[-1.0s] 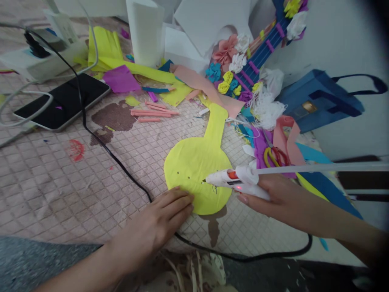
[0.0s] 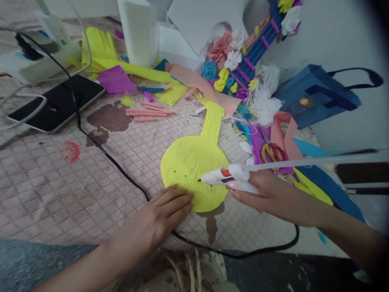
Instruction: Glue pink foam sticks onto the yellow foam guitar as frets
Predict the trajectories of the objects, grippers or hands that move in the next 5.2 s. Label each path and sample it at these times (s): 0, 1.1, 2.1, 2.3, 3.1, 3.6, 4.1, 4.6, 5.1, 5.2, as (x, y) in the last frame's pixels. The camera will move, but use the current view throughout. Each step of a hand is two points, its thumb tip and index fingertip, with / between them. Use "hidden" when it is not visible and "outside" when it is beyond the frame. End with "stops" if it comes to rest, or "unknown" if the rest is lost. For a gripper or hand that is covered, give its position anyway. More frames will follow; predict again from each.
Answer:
white hot glue gun: (231, 174) (240, 184) (299, 130) (308, 125) (286, 90) (233, 107) (230, 107) (221, 104) (237, 104) (236, 104)
yellow foam guitar: (196, 165) (196, 165) (196, 165) (197, 166) (199, 192) stops
left hand: (179, 220)/(199, 207) (179, 219)/(199, 209) (192, 211)/(202, 202) (199, 145)/(197, 141) (214, 146)/(205, 156) (219, 162)/(216, 163) (220, 163)/(217, 163) (217, 164)/(219, 160) (213, 167)/(219, 161) (213, 167)/(218, 160)
right hand: (234, 190)/(231, 191) (244, 198)/(242, 201) (293, 139)/(296, 161) (300, 131)/(298, 149) (271, 98)/(274, 113) (229, 123)/(230, 125) (226, 122)/(229, 125) (222, 119)/(228, 119) (233, 120)/(241, 124) (232, 120)/(240, 124)

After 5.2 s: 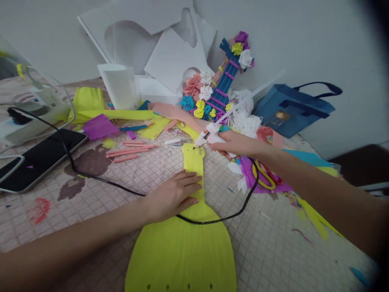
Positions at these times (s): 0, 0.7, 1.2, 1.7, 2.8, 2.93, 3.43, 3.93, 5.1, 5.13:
white hot glue gun: (209, 134) (202, 136) (206, 132) (211, 135) (216, 131) (217, 134) (214, 137) (205, 137) (310, 117) (314, 111)
yellow foam guitar: (183, 238) (183, 238) (183, 238) (183, 238) (183, 238) (183, 238) (183, 238) (183, 238) (188, 257) (187, 255)
left hand: (197, 202)/(203, 192) (199, 203)/(204, 193) (198, 207)/(205, 194) (198, 207)/(205, 193) (199, 207)/(206, 195) (198, 208)/(206, 195) (199, 209)/(205, 195) (199, 208)/(207, 195) outside outside
right hand: (209, 149)/(218, 151) (205, 149)/(212, 150) (207, 147)/(215, 147) (212, 149)/(220, 151) (216, 147)/(229, 149) (217, 148)/(229, 152) (215, 151)/(224, 153) (211, 152)/(216, 151) (307, 123)/(288, 143) (310, 118)/(293, 135)

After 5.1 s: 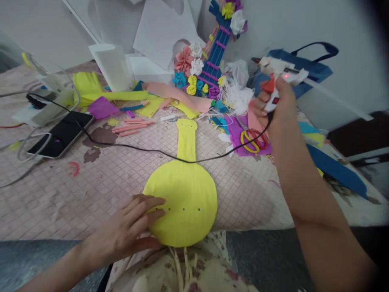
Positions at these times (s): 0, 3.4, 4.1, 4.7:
white hot glue gun: (280, 71) hidden (225, 151) (216, 150)
yellow foam guitar: (182, 194) (121, 163) stops
left hand: (157, 238)/(165, 216) (185, 173)/(191, 162) stops

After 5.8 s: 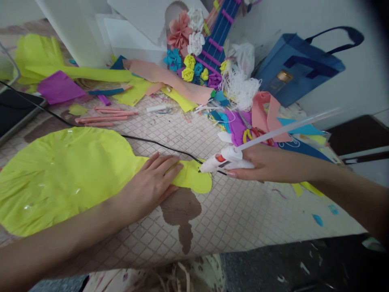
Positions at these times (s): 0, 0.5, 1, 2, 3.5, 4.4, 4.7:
white hot glue gun: (225, 158) (220, 163) (231, 164) hidden (222, 174) (277, 66) (271, 88)
yellow foam guitar: (79, 174) (79, 174) (79, 174) (79, 174) (79, 174) (46, 204) (136, 220)
left hand: (176, 185)/(184, 169) (176, 184)/(184, 168) (177, 185)/(185, 169) (177, 185)/(185, 168) (177, 185)/(185, 166) (165, 170)/(177, 141) (154, 133)/(146, 107)
right hand: (228, 173)/(229, 173) (224, 176)/(225, 174) (235, 180)/(234, 179) unknown

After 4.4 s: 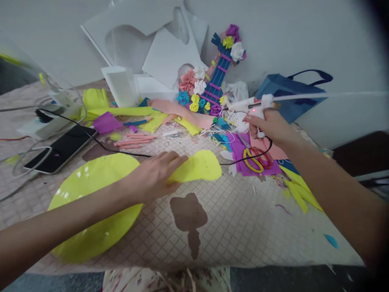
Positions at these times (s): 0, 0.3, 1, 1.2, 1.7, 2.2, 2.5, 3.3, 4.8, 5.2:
white hot glue gun: (257, 106) (255, 120) (253, 147) (251, 165) (241, 224) (233, 226) (231, 227) (216, 225) (204, 220) (202, 220)
yellow foam guitar: (106, 199) (154, 223) (169, 221) (169, 221) (173, 200) stops
left hand: (178, 180)/(188, 159) (170, 152)/(164, 134) (146, 191)/(143, 175) (136, 281)/(141, 258) (145, 262)/(158, 257) (164, 275)/(180, 262) (165, 276)/(179, 263) (164, 276)/(179, 262) stops
right hand: (245, 118)/(248, 125) (247, 129)/(255, 141) (243, 159)/(250, 168) (242, 180)/(242, 181) (238, 239)/(239, 235) (234, 238)/(238, 237) (233, 238)/(236, 238) (220, 235)/(222, 236) (207, 231)/(211, 229) (206, 229)/(210, 229)

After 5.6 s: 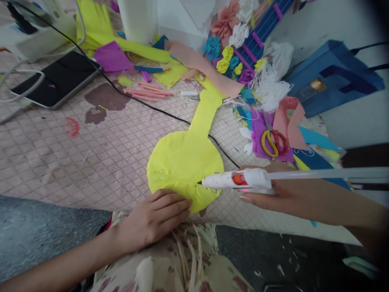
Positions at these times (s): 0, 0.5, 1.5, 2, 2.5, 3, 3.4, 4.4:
white hot glue gun: (226, 180) (233, 173) (203, 184) (226, 167) (214, 172) (200, 178) (202, 172) (193, 164)
left hand: (180, 222)/(193, 214) (166, 212)/(175, 203) (165, 214)/(174, 205) (166, 213)/(174, 205) (165, 212)/(174, 206) (165, 213)/(175, 204) (166, 213)/(177, 205) (166, 213)/(179, 203)

